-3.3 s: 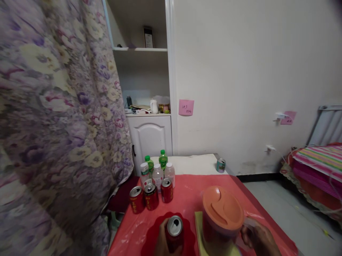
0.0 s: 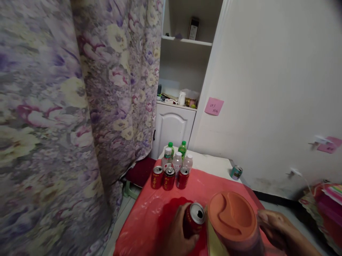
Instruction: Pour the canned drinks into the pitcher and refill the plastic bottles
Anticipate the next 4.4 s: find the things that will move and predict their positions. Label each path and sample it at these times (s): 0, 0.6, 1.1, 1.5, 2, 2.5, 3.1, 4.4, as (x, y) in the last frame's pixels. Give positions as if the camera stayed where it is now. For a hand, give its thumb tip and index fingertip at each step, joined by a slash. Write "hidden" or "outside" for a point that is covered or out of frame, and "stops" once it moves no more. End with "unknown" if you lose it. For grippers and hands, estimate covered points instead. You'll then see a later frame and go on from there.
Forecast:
pitcher with orange lid: (235, 228) (231, 228) (230, 227) (232, 227) (231, 227) (229, 226) stops
right hand: (260, 209)/(271, 232) (254, 208)/(268, 230) (252, 207)/(266, 230) (254, 207)/(267, 228) (254, 206)/(267, 229) (251, 205)/(265, 227) (251, 203)/(263, 224) (250, 203)/(264, 224)

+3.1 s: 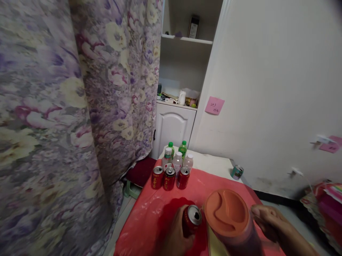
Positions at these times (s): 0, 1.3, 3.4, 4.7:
right hand: (254, 204)/(265, 225) (252, 204)/(267, 225) (248, 204)/(267, 223) (246, 207)/(265, 225)

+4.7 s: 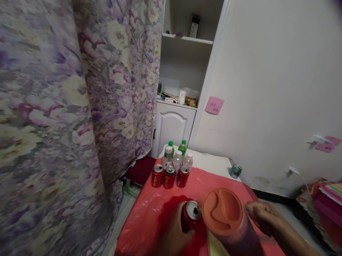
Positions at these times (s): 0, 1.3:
pitcher with orange lid: (228, 223) (240, 219)
right hand: (244, 203)/(262, 221) (271, 211)/(279, 234)

